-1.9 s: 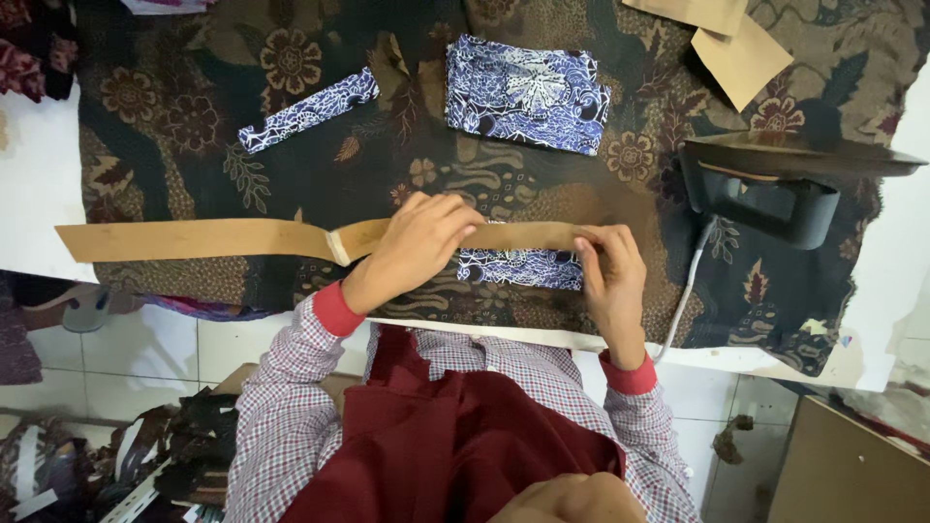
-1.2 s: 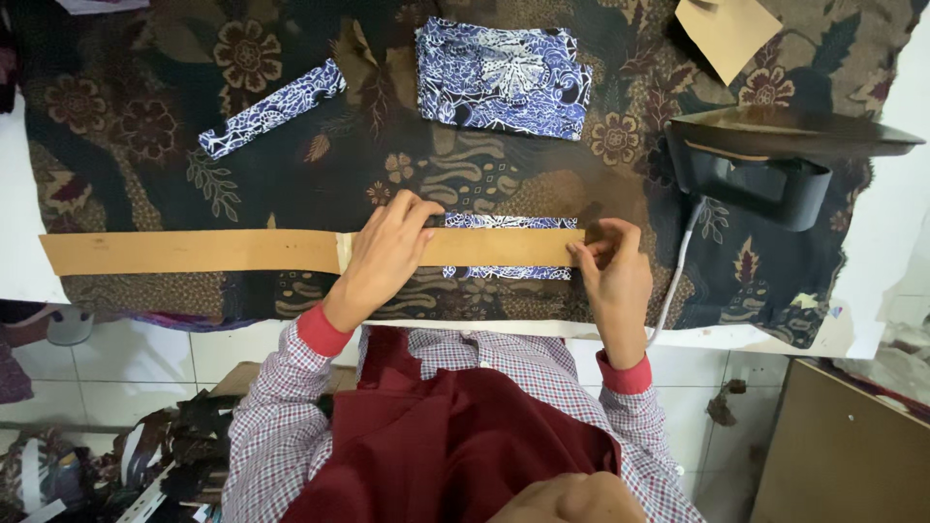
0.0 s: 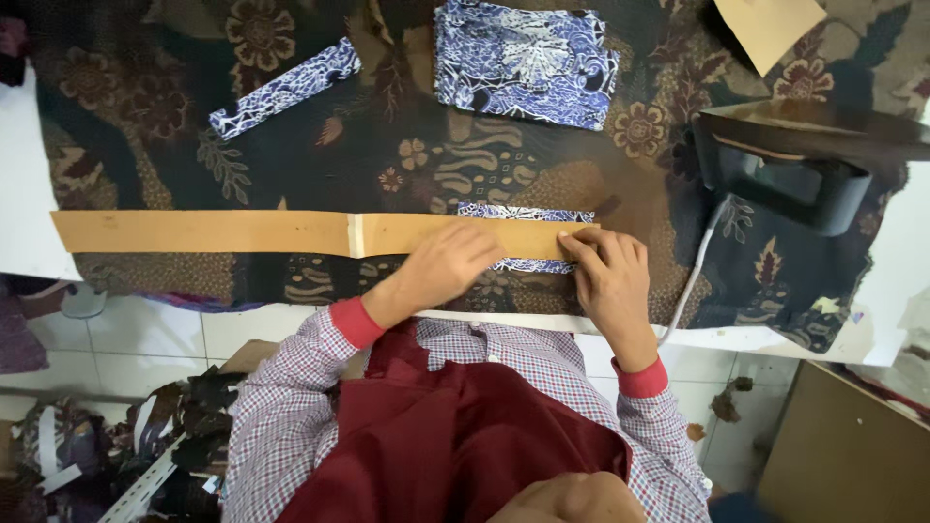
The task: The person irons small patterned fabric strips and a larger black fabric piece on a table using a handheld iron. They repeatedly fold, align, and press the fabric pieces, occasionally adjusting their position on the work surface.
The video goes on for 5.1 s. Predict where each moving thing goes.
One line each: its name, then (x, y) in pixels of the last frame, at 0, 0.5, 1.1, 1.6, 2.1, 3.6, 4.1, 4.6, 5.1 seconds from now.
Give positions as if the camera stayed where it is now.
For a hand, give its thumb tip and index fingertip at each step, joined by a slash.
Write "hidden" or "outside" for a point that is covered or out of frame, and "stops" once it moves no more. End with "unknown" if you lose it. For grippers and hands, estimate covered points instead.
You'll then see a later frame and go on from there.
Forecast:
long cardboard strip: (331, 232) (335, 234) (336, 239) (335, 238) (330, 236) (308, 242) (298, 241) (298, 238) (309, 235)
blue patterned fabric strip: (525, 238) (525, 237) (527, 238) (532, 242) (533, 243) (502, 251) (507, 243) (512, 237) (502, 242)
clothes iron: (799, 160) (799, 160) (799, 160) (799, 160) (799, 160) (529, 225) (558, 223) (535, 274) (546, 258)
left hand: (483, 267)/(500, 251) (502, 265)/(506, 253) (505, 249)/(512, 237) (500, 241)/(531, 217) (517, 259)/(536, 222) (465, 271)/(459, 258) (458, 260)/(452, 247) (450, 253)/(450, 239) (432, 241)/(437, 210)
right hand: (579, 261)/(564, 237) (559, 264)/(569, 247) (568, 254)/(571, 245) (565, 253)/(567, 211) (570, 255)/(568, 236) (509, 251)/(550, 231) (551, 250)/(586, 234) (524, 305)/(547, 283) (559, 274)/(578, 245)

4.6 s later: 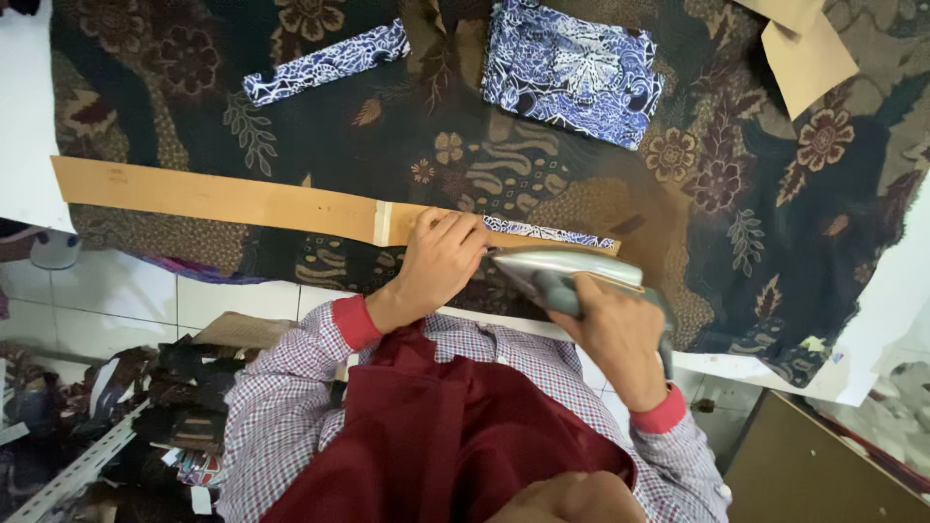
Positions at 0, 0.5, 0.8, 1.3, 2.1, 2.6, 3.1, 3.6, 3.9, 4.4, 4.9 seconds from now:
long cardboard strip: (350, 216) (361, 214) (359, 212) (369, 210) (395, 150) stops
blue patterned fabric strip: (549, 240) (538, 244) (538, 244) (551, 235) (566, 238) (581, 224) (583, 232) (571, 230) (573, 229) (561, 223) (592, 121)
clothes iron: (574, 280) (587, 265) (813, 222) (830, 184) stops
black fabric piece with pink patterned side: hidden hidden hidden hidden hidden outside outside outside (914, 336) (829, 346) (706, 383)
left hand: (483, 249)/(486, 234) (465, 234)/(476, 204) (464, 231)/(476, 202) (467, 218)/(474, 204) (452, 134)/(463, 103) (530, 258)/(541, 245) (534, 252)/(541, 241) (535, 250)/(546, 242) (541, 253)/(556, 245) (556, 247)/(578, 239) (609, 383)/(673, 337)
right hand: (550, 308)/(575, 289) (589, 282)/(612, 256) (821, 242)/(815, 231) (585, 262)/(595, 252) (584, 272)/(590, 256) (579, 271)/(591, 256) (581, 277)/(595, 264) (710, 278)/(790, 283) (728, 281)/(780, 282) (753, 322)/(760, 314) (623, 370)/(617, 337)

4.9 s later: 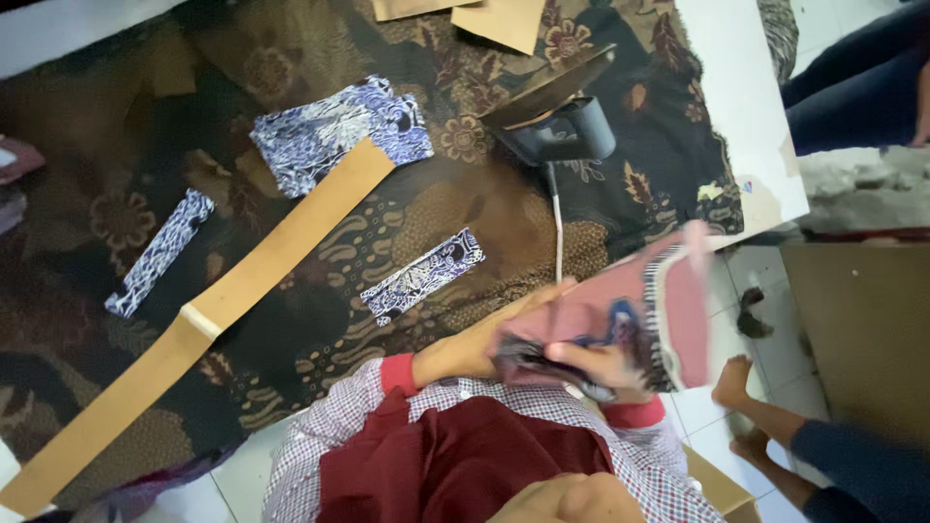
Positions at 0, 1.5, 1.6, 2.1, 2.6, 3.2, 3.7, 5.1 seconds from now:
clothes iron: (557, 115) (557, 115) (557, 115) (796, 196) (723, 145) (630, 79) stops
black fabric piece with pink patterned side: (618, 323) (431, 409) (439, 398) (471, 357) (468, 302) (452, 300) (465, 293) (482, 280)
left hand: (544, 378)/(561, 305) (421, 378)/(428, 361) (420, 376)/(427, 359) (373, 328)/(381, 315) (399, 335)/(400, 324) (363, 293)/(345, 259) (452, 236)/(450, 215) (498, 204)/(493, 203)
right hand: (574, 352)/(560, 326) (546, 199)/(598, 179) (553, 181)/(591, 159) (856, 197)/(847, 197) unknown

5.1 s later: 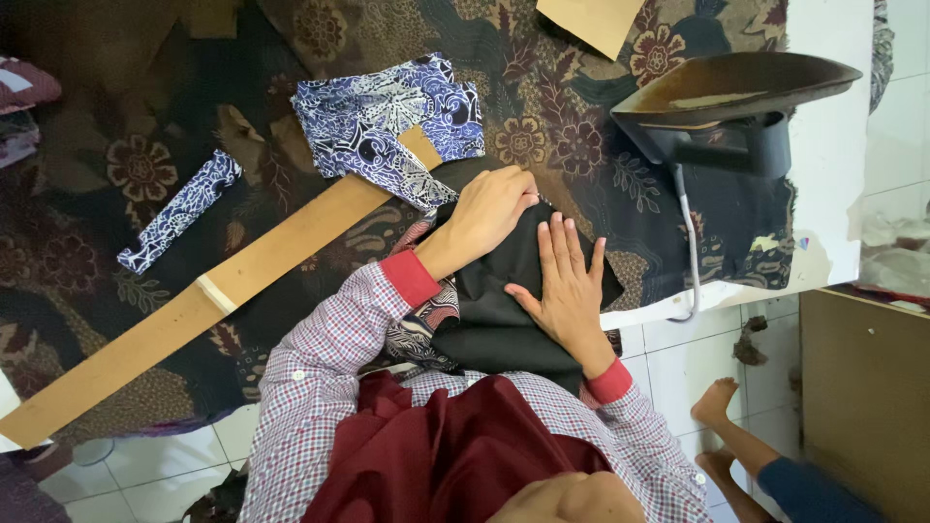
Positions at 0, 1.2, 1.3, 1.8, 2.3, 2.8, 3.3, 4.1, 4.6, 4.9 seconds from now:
clothes iron: (722, 113) (598, 246) (600, 244) (597, 238) (594, 231) (593, 233) (636, 216) (709, 134) stops
black fabric piece with pink patterned side: (506, 283) (505, 283) (504, 283) (505, 278) (506, 276) (506, 276) (507, 274) (517, 280) (510, 311) (505, 306)
left hand: (534, 198)/(528, 195) (536, 201)/(529, 196) (536, 200)/(530, 195) (536, 194)/(531, 190) (538, 184)/(534, 179) (537, 181)/(534, 177) (537, 180)/(536, 173) (536, 175)/(532, 170) (535, 214)/(532, 214) (527, 224)/(524, 224)
right hand: (505, 286)/(546, 222) (585, 259)/(623, 255) (584, 256)/(623, 252) (584, 249)/(624, 248) (583, 242)/(623, 244) (583, 240)/(626, 241) (630, 223)/(667, 224) (633, 258)/(691, 216) (497, 370)/(494, 357) (482, 370)/(500, 359)

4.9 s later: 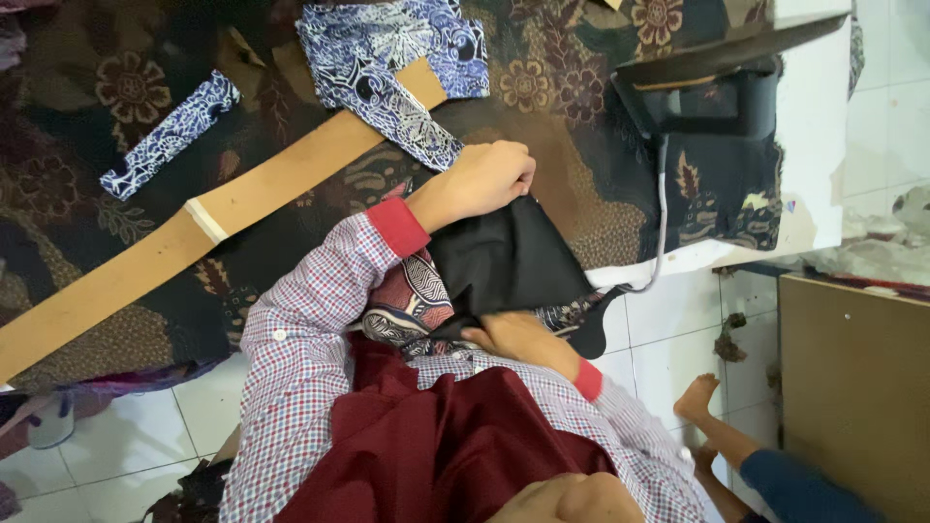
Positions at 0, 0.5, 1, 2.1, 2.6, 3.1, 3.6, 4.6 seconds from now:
clothes iron: (712, 81) (714, 80) (625, 196) (589, 201) (592, 198) (595, 195) (596, 202) (701, 96)
left hand: (521, 186)/(518, 186) (520, 174)/(516, 173) (524, 170)/(519, 172) (534, 171)/(526, 170) (534, 167)/(527, 164) (534, 165)/(527, 164) (533, 161)/(526, 162) (526, 155)/(526, 154)
right hand: (468, 335)/(485, 328) (682, 143)/(729, 120) (632, 208)/(671, 207) (577, 224)/(612, 216) (580, 219)/(616, 214) (579, 215)/(623, 216) (581, 216)/(622, 210) (725, 122)/(719, 121)

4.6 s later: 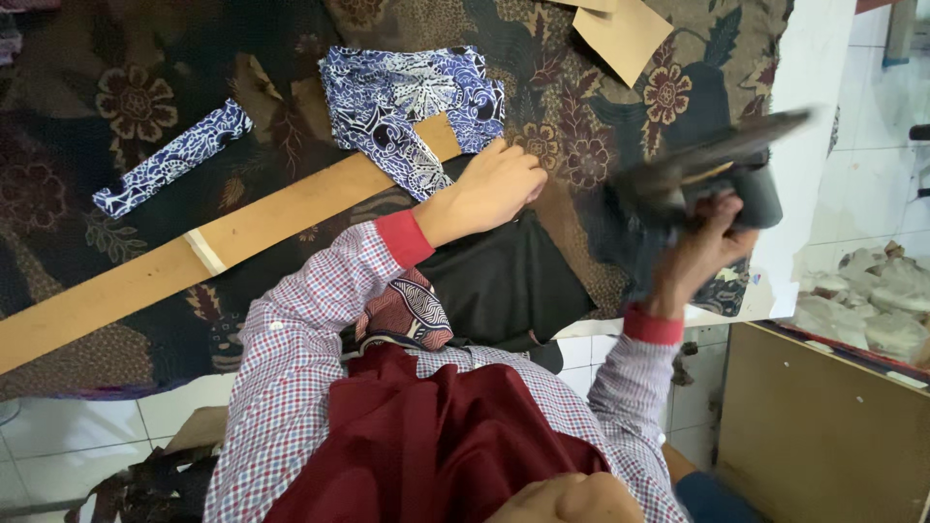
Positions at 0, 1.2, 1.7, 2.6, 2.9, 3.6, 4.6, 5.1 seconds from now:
left hand: (530, 196)/(530, 196) (500, 223)/(500, 217) (507, 223)/(507, 208) (510, 230)/(510, 215) (507, 226)/(510, 214) (509, 230)/(517, 223) (516, 242)/(505, 223) (512, 234)/(504, 219)
right hand: (725, 199)/(718, 194) (547, 238)/(562, 219) (532, 223)/(545, 218) (532, 225)/(535, 216) (536, 231)/(542, 225) (534, 241)/(534, 234) (534, 237)/(538, 230) (534, 219)/(541, 217)

